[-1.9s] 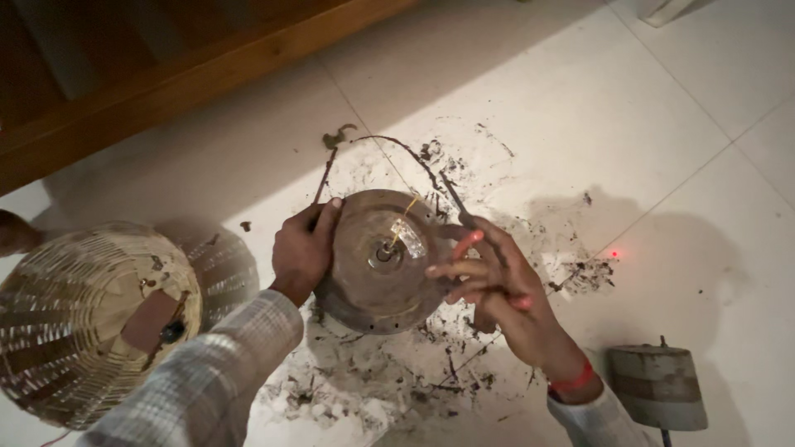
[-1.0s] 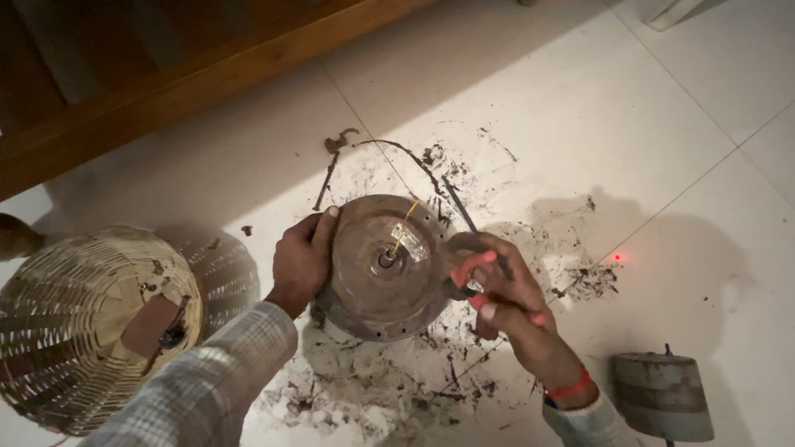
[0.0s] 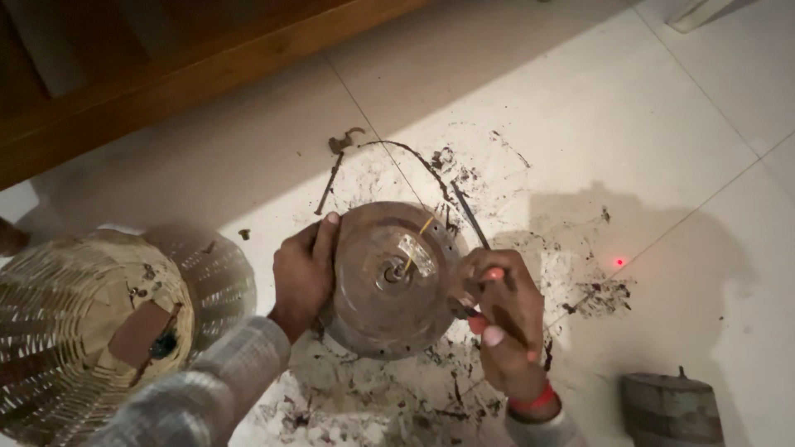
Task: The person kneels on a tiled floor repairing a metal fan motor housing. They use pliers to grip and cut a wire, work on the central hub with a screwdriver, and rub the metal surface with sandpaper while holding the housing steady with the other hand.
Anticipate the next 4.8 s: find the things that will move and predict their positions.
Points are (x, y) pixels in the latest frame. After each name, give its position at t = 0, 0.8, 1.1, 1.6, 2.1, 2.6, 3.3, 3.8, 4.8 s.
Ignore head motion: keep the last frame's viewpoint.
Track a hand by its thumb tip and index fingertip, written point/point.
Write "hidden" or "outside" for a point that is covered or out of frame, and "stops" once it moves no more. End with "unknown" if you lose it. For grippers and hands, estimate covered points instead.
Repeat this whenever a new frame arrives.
round metal fan motor housing: (390, 278) (391, 276) (389, 273) (386, 269) (377, 270) (369, 263) (361, 254) (364, 252) (375, 260)
red-handled pliers: (479, 305) (543, 314) (510, 303) (479, 313) stops
left hand: (332, 217)/(333, 227) (385, 274)/(398, 242) (390, 272)/(403, 254) (394, 270)/(398, 249) (381, 271)/(392, 245) (367, 259)/(377, 231) (364, 247)/(362, 222) (358, 249)/(367, 221) (377, 259)/(383, 232)
right hand: (479, 328)/(476, 270) (597, 265)/(591, 250) (515, 202)/(498, 218) (406, 198)/(411, 207) (450, 246)/(448, 257) (433, 249)/(443, 248) (352, 317)/(341, 325) (404, 198)/(406, 203) (405, 205)/(406, 211)

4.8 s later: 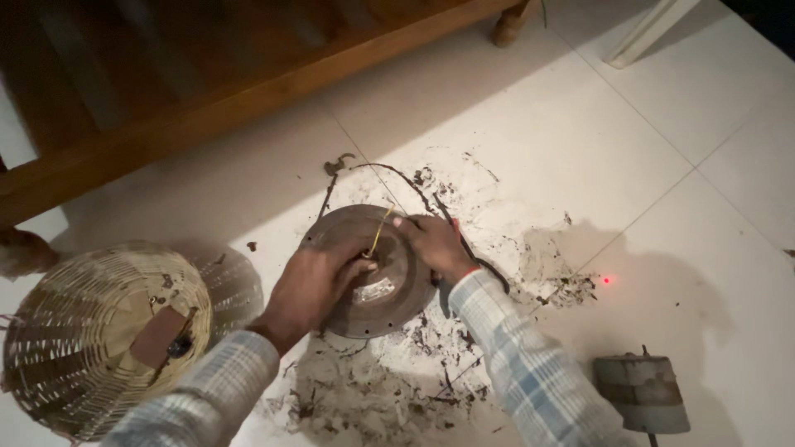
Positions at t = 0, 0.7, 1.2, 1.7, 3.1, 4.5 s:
left hand: (370, 266)/(374, 242) (369, 260)/(371, 234) (385, 254)/(346, 258) (378, 251)/(348, 262) (383, 243)/(346, 253) (380, 247)/(366, 223)
right hand: (393, 221)/(394, 228) (415, 243)/(424, 239) (396, 215)/(399, 226) (413, 242)/(413, 259) (387, 206)/(396, 221) (417, 272)/(425, 261)

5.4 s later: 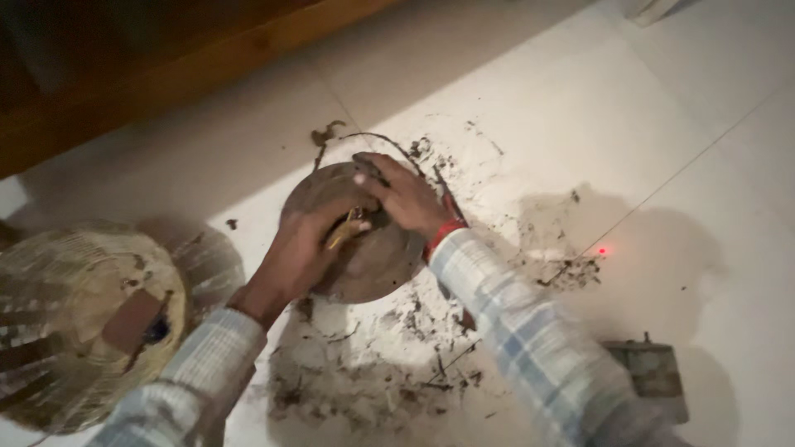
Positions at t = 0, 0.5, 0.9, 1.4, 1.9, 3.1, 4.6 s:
left hand: (366, 226)/(370, 202) (367, 238)/(368, 215) (365, 240)/(368, 219) (374, 244)/(374, 220) (371, 239)/(372, 217) (365, 235)/(365, 214) (362, 233)/(364, 209)
right hand: (362, 179)/(366, 156) (392, 202)/(405, 193) (391, 188)/(410, 170) (418, 289)/(422, 283) (382, 181)/(382, 179) (424, 265)/(445, 250) (388, 228)/(393, 194)

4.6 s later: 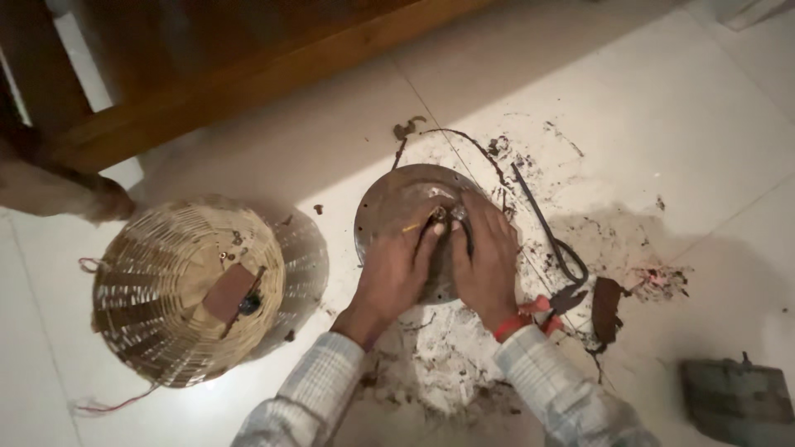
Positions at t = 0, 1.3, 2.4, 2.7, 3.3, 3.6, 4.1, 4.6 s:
flat reddish-brown sandpaper piece: (229, 292) (229, 292) (426, 267) (482, 241) (474, 224) (460, 192) (476, 229) (485, 210)
left hand: (437, 227)/(437, 204) (340, 206)/(330, 181) (420, 256)/(414, 258) (420, 254)/(400, 222) (460, 269)/(417, 210) (456, 278)/(415, 210) (440, 278)/(429, 192) (437, 283)/(439, 191)
right hand: (459, 225)/(466, 191) (462, 251)/(481, 217) (441, 284)/(460, 244) (472, 251)/(491, 215) (464, 243)/(461, 220) (456, 213)/(450, 193) (465, 230)/(465, 211) (469, 218)/(478, 199)

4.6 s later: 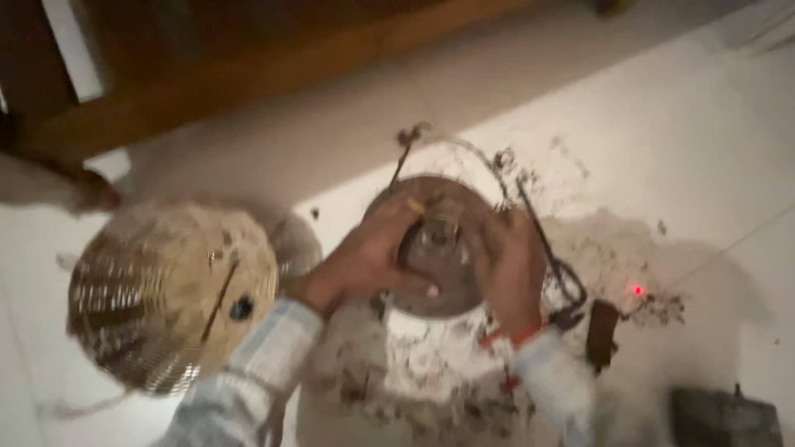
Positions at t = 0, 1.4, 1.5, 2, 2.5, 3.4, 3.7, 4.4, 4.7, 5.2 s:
round metal fan motor housing: (434, 246) (430, 243) (428, 243) (430, 241) (422, 244) (426, 249) (427, 250) (425, 251) (423, 255) (420, 257)
flat reddish-brown sandpaper piece: (491, 230) (506, 219) (504, 248) (495, 215) (498, 222) (502, 223) (500, 226) (501, 250) (498, 265) (501, 225)
left hand: (433, 296)/(441, 202) (453, 296)/(436, 189) (441, 304)/(443, 198) (440, 298)/(444, 189) (470, 280)/(423, 202) (463, 294)/(439, 206) (459, 301)/(439, 216) (450, 302)/(442, 218) (449, 303)/(445, 216) (444, 312)/(438, 225)
right hand: (470, 232)/(481, 213) (499, 224)/(506, 200) (499, 249)/(511, 224) (490, 216)/(501, 197) (492, 224)/(503, 203) (496, 236)/(509, 214) (493, 243)/(501, 223) (493, 262)/(505, 243) (494, 257)/(503, 247) (490, 242)/(503, 236)

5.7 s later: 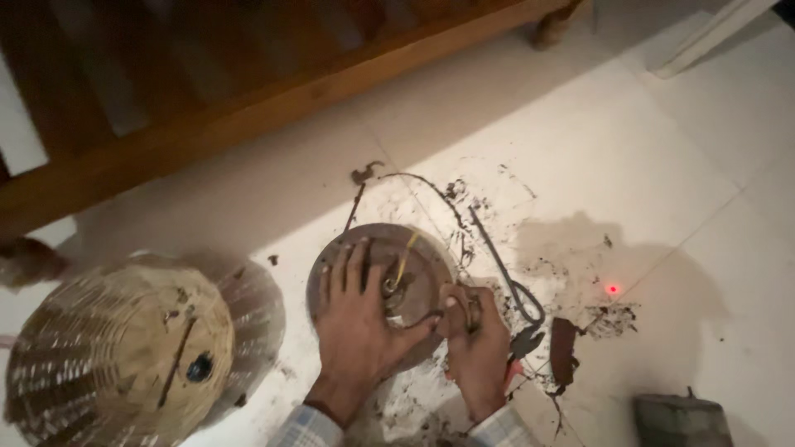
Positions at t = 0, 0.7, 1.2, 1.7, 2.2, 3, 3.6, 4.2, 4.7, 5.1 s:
flat reddish-brown sandpaper piece: (458, 302) (445, 321) (453, 317) (456, 282) (449, 331) (446, 282) (434, 260) (442, 308) (442, 288) hidden
left hand: (435, 320)/(386, 261) (414, 288)/(340, 239) (411, 311)/(378, 241) (403, 307)/(381, 243) (403, 302)/(386, 245) (401, 286)/(366, 242) (400, 299)/(364, 248) (389, 317)/(380, 247) (406, 290)/(389, 241) (405, 313)/(407, 264)
right hand: (459, 295)/(463, 288) (444, 313)/(453, 310) (447, 297)/(450, 295) (449, 293)/(450, 294) (448, 308)/(450, 303) (440, 289)/(468, 267) (420, 285)/(428, 249) (438, 319)/(437, 280) (437, 309)/(434, 276) (436, 310)/(435, 282)

